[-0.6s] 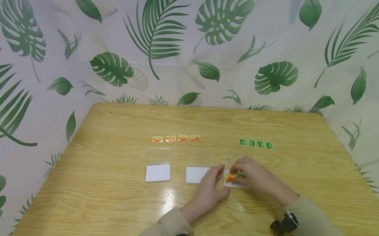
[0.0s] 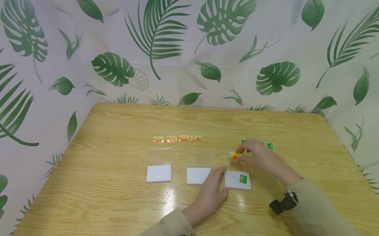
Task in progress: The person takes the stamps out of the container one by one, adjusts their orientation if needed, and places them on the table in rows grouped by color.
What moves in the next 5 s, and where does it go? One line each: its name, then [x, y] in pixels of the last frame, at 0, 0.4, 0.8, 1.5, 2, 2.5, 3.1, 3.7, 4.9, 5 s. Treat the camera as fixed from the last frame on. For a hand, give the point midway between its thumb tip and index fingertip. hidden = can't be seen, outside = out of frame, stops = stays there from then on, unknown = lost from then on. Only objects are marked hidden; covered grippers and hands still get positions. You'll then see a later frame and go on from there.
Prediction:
orange-yellow stamp: [235, 156] [225, 144] [212, 139] [207, 139] stops
green stamp: [243, 179] [243, 179] [243, 179] [243, 179] [243, 179] [243, 179] [243, 179] [243, 178] [241, 169] [241, 165]
right hand: [238, 154] [229, 142] [217, 137] [212, 137] [213, 137] [228, 147] [242, 168] [243, 173] [242, 165] [241, 162]

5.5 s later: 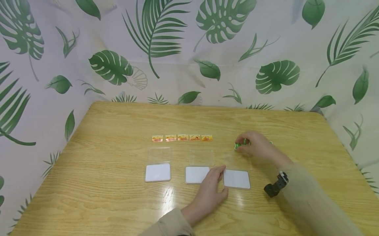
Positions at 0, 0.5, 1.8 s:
right hand: [238, 144] [236, 139] [248, 140]

